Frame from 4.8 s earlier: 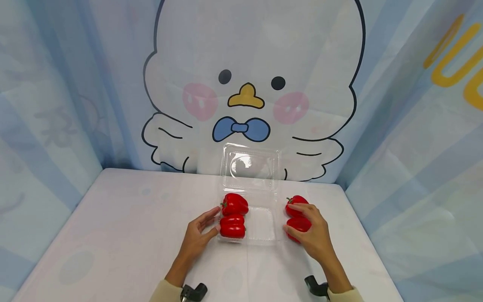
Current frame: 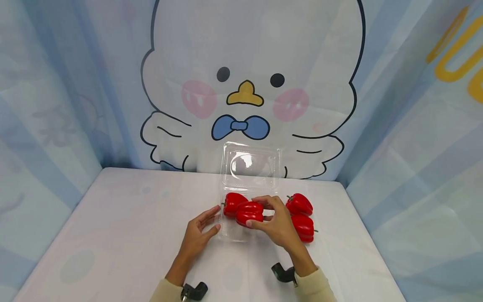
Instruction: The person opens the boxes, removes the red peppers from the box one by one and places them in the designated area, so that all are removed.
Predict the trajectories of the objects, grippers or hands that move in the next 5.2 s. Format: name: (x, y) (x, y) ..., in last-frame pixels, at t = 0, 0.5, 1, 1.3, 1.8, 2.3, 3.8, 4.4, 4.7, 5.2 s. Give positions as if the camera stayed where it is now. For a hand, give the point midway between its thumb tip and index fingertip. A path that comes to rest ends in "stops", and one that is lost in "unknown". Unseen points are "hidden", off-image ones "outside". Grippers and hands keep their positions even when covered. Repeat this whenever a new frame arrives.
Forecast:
red bell pepper: (250, 214) (262, 208) (274, 205) (281, 203) (293, 200) (305, 198) (326, 202) (328, 207) stops
right hand: (252, 210) (264, 205) (277, 200) (284, 198) (296, 195) (309, 194) (330, 196) (331, 201) stops

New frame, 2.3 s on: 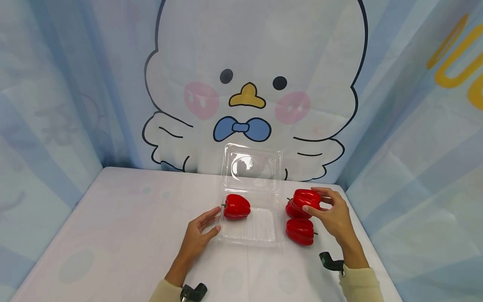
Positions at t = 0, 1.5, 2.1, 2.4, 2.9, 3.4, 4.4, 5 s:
red bell pepper: (306, 200) (327, 205) (328, 209) stops
right hand: (310, 196) (331, 199) (331, 204) (331, 206) (331, 205) (332, 205) (311, 189) (291, 191)

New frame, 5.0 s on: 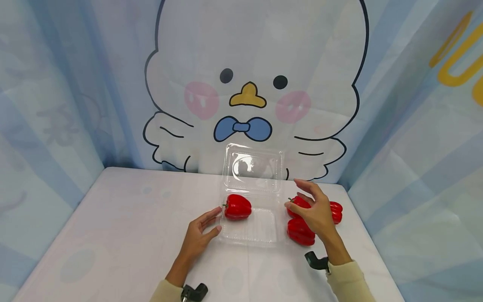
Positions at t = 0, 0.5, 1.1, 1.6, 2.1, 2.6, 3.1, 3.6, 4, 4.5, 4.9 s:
red bell pepper: (239, 207) (239, 207) (239, 207) (239, 207) (239, 207) (238, 207) (238, 207) (241, 206) (247, 205) (260, 204) (271, 206)
right hand: (293, 190) (274, 195) (254, 200) (243, 203) (238, 204) (235, 204) (236, 204) (240, 203) (247, 203) (261, 203) (273, 204)

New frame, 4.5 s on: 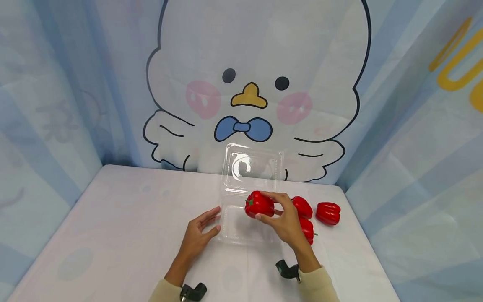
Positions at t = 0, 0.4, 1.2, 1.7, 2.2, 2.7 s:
red bell pepper: (260, 205) (271, 206) (298, 211) (316, 215) (332, 222) (337, 229)
right hand: (261, 204) (273, 205) (301, 208) (318, 211) (333, 218) (337, 224)

